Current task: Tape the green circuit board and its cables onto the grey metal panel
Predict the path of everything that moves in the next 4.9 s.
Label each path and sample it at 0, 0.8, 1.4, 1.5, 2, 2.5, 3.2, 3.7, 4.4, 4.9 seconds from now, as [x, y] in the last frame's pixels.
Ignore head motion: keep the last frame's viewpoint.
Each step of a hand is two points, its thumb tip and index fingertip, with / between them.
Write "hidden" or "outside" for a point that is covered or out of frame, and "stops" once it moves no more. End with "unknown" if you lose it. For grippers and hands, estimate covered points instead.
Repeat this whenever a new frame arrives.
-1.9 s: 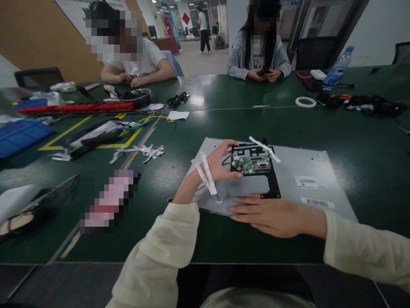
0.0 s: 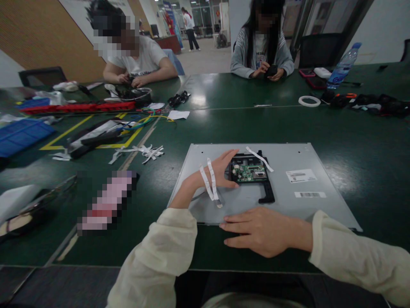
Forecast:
white tape strip: [213, 178] [213, 178] [214, 179] [214, 179] [213, 179] [213, 179] [213, 178] [214, 178] [214, 179] [234, 165]
white tape strip: [206, 183] [207, 181] [207, 182] [207, 181] [207, 182] [207, 182] [207, 181] [207, 181] [207, 182] [229, 170]
left hand: [238, 187]/[240, 150] [238, 189]/[240, 152] [238, 189]/[240, 154] [238, 189]/[240, 153] [237, 189]/[241, 154] [237, 188]/[241, 153] [237, 189]/[240, 154] [238, 187]/[241, 153] [238, 189]/[240, 152] [255, 155]/[259, 148]

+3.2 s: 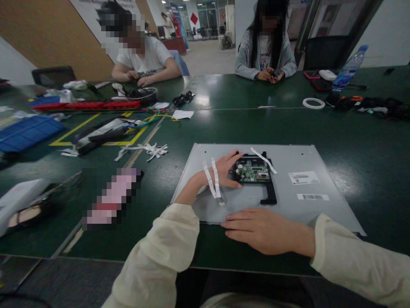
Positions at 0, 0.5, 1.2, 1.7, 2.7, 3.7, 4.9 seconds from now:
white tape strip: [216, 177] [216, 178] [216, 178] [237, 165] [235, 167] stops
white tape strip: [209, 180] [209, 180] [210, 181] [232, 170] stops
left hand: [239, 189]/[243, 154] [240, 187]/[244, 154] [240, 189]/[243, 152] [258, 155]/[262, 149] [255, 157]/[260, 154] [253, 158]/[259, 154] [252, 158]/[258, 154]
right hand: [242, 241]/[227, 237] [241, 241]/[226, 237] [242, 240]/[226, 237] [242, 241]/[226, 237] [280, 159]/[275, 155] [281, 172]/[272, 172] [272, 169]/[267, 168]

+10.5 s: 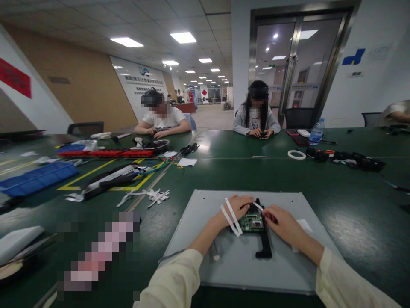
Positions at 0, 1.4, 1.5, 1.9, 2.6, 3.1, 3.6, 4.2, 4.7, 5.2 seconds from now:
white tape strip: [234, 216] [236, 215] [236, 214] [235, 213] [241, 222] [265, 221] [269, 237] [273, 239] [276, 239] [271, 234]
white tape strip: [229, 221] [232, 221] [232, 220] [231, 220] [239, 233] [198, 241] [204, 302] outside outside outside
left hand: [248, 206]/[256, 202] [250, 205]/[256, 200] [250, 205]/[256, 199] [251, 198]/[255, 193] [258, 204]/[260, 198] [226, 216]/[231, 210] [234, 243]/[242, 230] [271, 263]/[271, 238] [285, 270]/[276, 240] [278, 263]/[259, 230]
right hand: [267, 219]/[263, 220] [271, 218]/[267, 218] [271, 215]/[268, 215] [264, 223]/[258, 219] [256, 237]/[255, 239] [275, 213]/[283, 226] [277, 230]/[291, 240] [276, 231]/[288, 243] [277, 232]/[289, 242] [276, 225]/[289, 242]

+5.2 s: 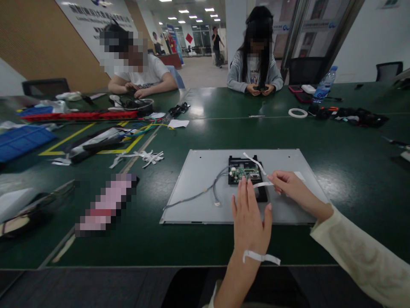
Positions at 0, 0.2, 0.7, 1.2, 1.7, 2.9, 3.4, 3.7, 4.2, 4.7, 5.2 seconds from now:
white tape strip: [261, 258] [262, 258] [264, 255] [262, 256] [260, 256] [264, 258] [264, 258] [266, 257] [266, 256] [256, 252] [240, 250]
left hand: [267, 206]/[252, 181] [268, 206]/[255, 182] [263, 207]/[252, 186] [263, 207]/[248, 184] [264, 205]/[245, 182] [270, 208]/[256, 185] [271, 209]/[258, 187] [272, 209]/[260, 189] [269, 207]/[260, 190] [262, 204]/[254, 189] [251, 202]/[242, 184]
right hand: [268, 176]/[278, 190] [268, 178]/[278, 190] [268, 181]/[277, 190] [268, 177]/[278, 190] [273, 171]/[282, 183] [271, 174]/[279, 187] [268, 180]/[277, 191] [267, 182]/[276, 190] [272, 185]/[277, 186] [275, 183]/[280, 187] [267, 270]/[245, 251]

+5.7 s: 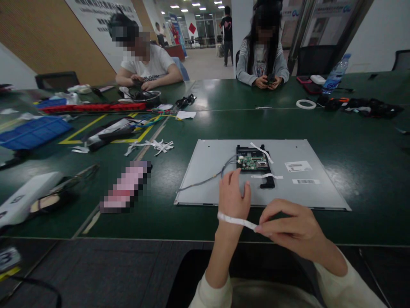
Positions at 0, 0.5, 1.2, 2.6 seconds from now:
white tape strip: [238, 222] [235, 147] [225, 160] [224, 167]
left hand: [245, 183]/[242, 170] [219, 180]/[217, 166] [215, 177]/[219, 164] [223, 166]/[227, 154]
right hand: [267, 231]/[258, 235] [248, 159]/[239, 156] [233, 169]/[227, 168] [216, 220]/[221, 183]

